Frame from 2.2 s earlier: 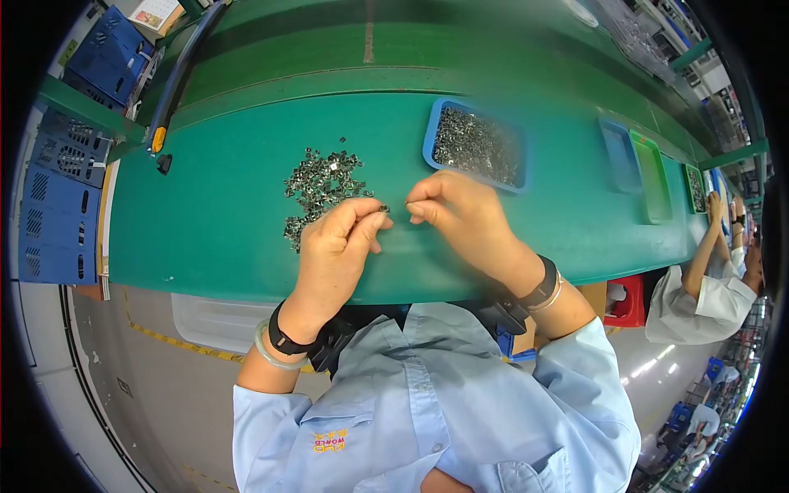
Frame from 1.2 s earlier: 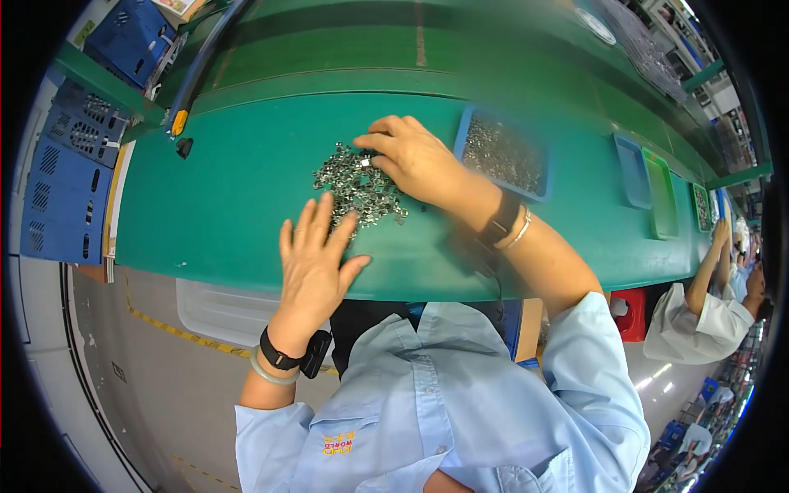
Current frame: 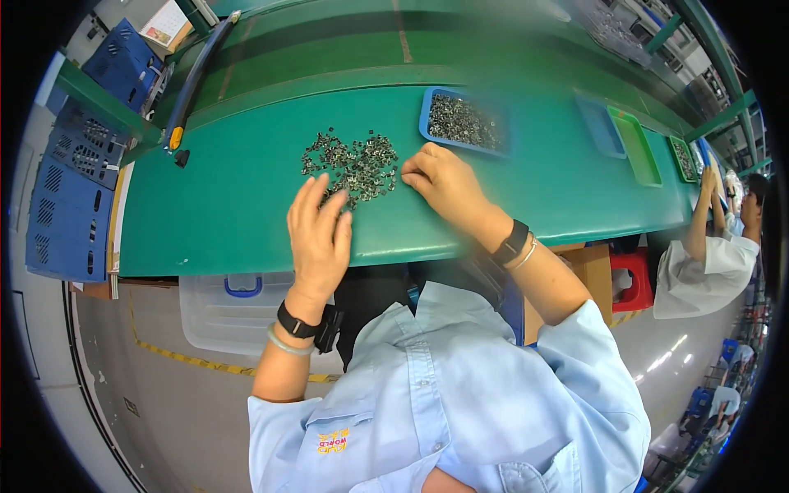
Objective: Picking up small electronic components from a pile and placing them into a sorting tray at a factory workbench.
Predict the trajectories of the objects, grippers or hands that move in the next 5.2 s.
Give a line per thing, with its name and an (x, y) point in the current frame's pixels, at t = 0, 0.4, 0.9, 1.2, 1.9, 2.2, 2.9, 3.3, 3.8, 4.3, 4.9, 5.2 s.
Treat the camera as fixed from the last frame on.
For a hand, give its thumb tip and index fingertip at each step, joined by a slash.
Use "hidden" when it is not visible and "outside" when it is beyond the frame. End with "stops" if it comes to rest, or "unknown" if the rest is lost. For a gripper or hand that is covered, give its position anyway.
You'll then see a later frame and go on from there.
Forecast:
small dark square component: hidden hidden hidden hidden (403, 175) (403, 176) (432, 176) (436, 168) (435, 173) (430, 182) (448, 177) (448, 178)
left hand: (340, 213)/(340, 194) (326, 209)/(328, 203) (332, 195)/(333, 188) (322, 199)/(325, 192) (321, 203)/(323, 194) (316, 205)/(316, 194) (424, 175)/(434, 178) (423, 167)/(435, 172) (423, 170)/(433, 175) (420, 175)/(424, 182) (433, 168)/(443, 176) (434, 169)/(440, 178)
right hand: (411, 178)/(412, 171) (416, 192)/(413, 186) (407, 178)/(400, 171) (404, 179)/(399, 168) (413, 170)/(408, 160) (408, 178)/(401, 171) (441, 179)/(434, 169) (443, 177)/(443, 158) (445, 180)/(445, 166) (437, 191)/(437, 178) (453, 183)/(454, 170) (451, 186)/(453, 172)

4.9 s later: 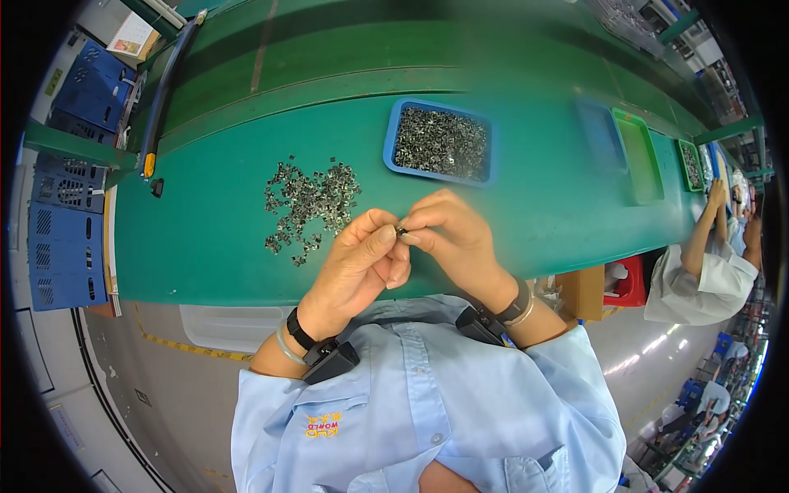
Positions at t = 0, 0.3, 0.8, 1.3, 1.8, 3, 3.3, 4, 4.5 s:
left hand: (383, 224)/(395, 230) (383, 227)/(393, 232) (386, 223)/(393, 232) (395, 220)/(404, 227) (344, 239)/(354, 240) (383, 227)/(396, 228) (386, 227)/(397, 227) (377, 231)/(388, 236) (376, 232)/(381, 242)
right hand: (407, 237)/(407, 225) (405, 239)/(406, 227) (403, 235)/(407, 225) (413, 227)/(416, 220) (395, 192)/(397, 182) (404, 234)/(403, 220) (403, 234)/(401, 221) (398, 242)/(399, 232) (395, 243)/(393, 233)

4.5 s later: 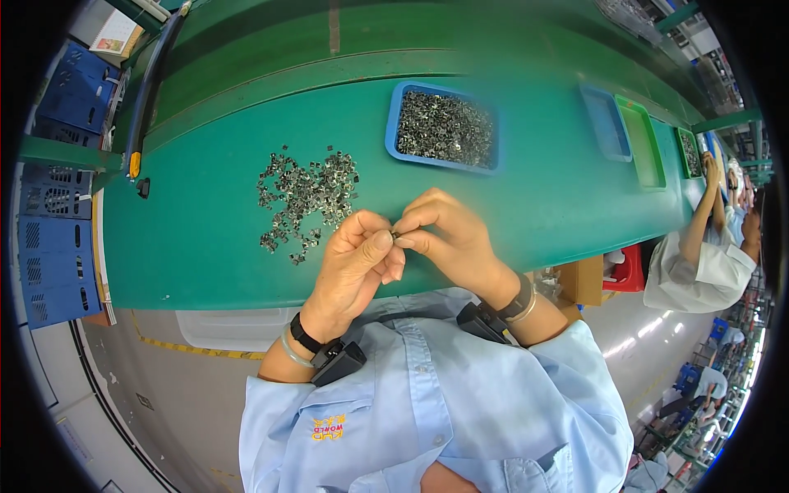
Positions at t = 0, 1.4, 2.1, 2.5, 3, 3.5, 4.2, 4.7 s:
small dark square component: hidden hidden hidden (356, 194) (382, 231) (389, 234) (386, 232) (389, 239)
left hand: (381, 228)/(386, 237) (377, 231)/(386, 234) (324, 233)/(335, 237) (330, 235)/(341, 237) (366, 227)/(381, 231) (375, 231)/(386, 234) (376, 232)/(376, 237) (368, 232)/(382, 237)
right hand: (401, 238)/(400, 229) (398, 243)/(398, 235) (450, 145)/(452, 135) (367, 202)/(365, 192) (392, 241)/(390, 226) (399, 240)/(398, 227) (396, 240)/(397, 231) (395, 246)/(397, 233)

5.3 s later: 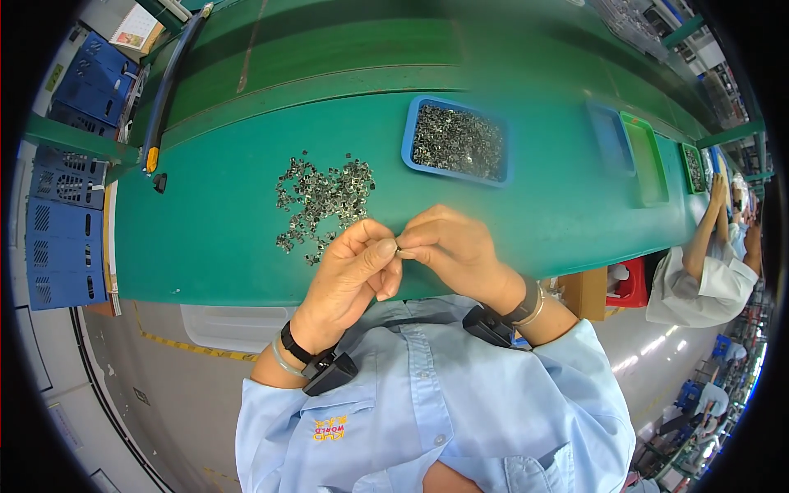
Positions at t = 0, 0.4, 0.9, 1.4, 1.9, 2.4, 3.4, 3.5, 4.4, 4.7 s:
small dark square component: hidden hidden hidden (374, 219) (382, 218) (356, 215) (400, 222) stops
left hand: (383, 239)/(388, 246) (380, 233)/(390, 246) (326, 234)/(339, 239) (350, 234)/(360, 232) (377, 225)/(382, 226) (354, 223)/(350, 220) (388, 222)/(406, 225) (388, 222)/(407, 224) (386, 224)/(394, 224) (389, 229)/(394, 228)
right hand: (403, 254)/(404, 246) (406, 252)/(408, 243) (467, 155)/(469, 150) (387, 227)/(383, 215) (396, 227)/(395, 215) (403, 220)/(404, 210) (413, 230)/(413, 216) (413, 229)/(413, 216) (402, 227)/(395, 217) (406, 230)/(397, 220)

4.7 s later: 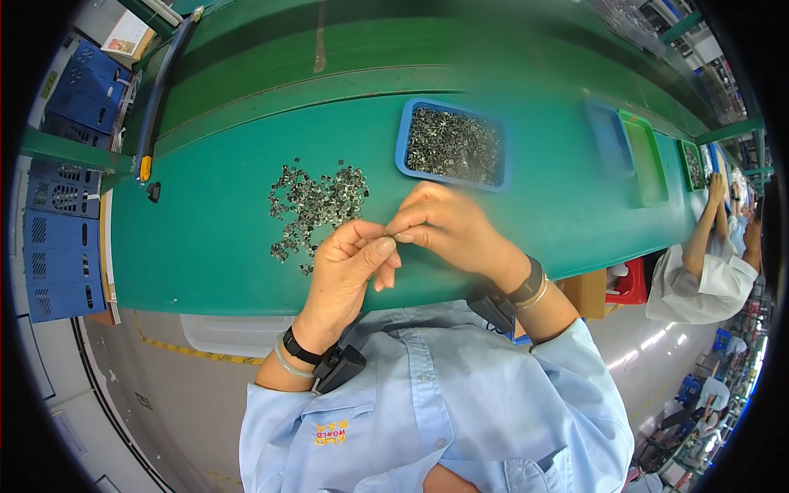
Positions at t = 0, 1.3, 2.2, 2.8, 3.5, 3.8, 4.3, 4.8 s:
small dark square component: hidden hidden hidden hidden (370, 227) (379, 231) (403, 241) (403, 241)
left hand: (383, 239)/(389, 238) (372, 242)/(386, 249) (374, 232)/(386, 245) (382, 238)/(393, 249) (318, 239)/(331, 238) (355, 238)/(365, 239) (385, 233)/(401, 238) (390, 237)/(405, 238)
right hand: (401, 239)/(392, 229) (398, 253)/(397, 243) (397, 247)/(398, 238) (400, 249)/(403, 239) (383, 230)/(379, 216) (388, 240)/(384, 224) (411, 252)/(408, 235) (414, 247)/(414, 234)

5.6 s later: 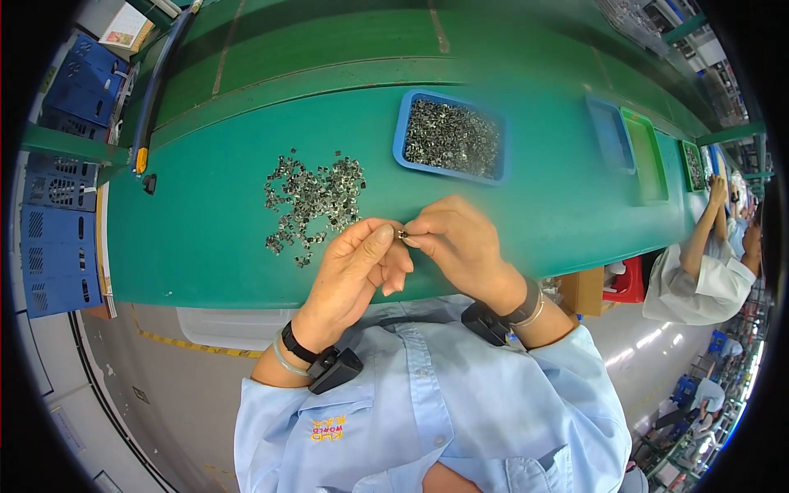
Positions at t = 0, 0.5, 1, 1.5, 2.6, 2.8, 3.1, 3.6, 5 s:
small dark square component: (402, 234) (400, 247) (404, 239) (401, 250) (405, 244) (423, 202) hidden hidden hidden
left hand: (384, 228)/(401, 237) (386, 238)/(393, 248) (385, 234)/(393, 245) (387, 243)/(393, 251) (391, 240)/(402, 241) (392, 237)/(404, 236) (377, 270)/(388, 271) (344, 247)/(357, 231) (366, 221)/(386, 231)
right hand: (410, 241)/(414, 228) (408, 251)/(410, 238) (410, 245)/(412, 234) (408, 256)/(410, 247) (410, 246)/(413, 239) (437, 200)/(437, 191) (428, 173)/(425, 162) (379, 220)/(377, 209) (399, 244)/(392, 208)

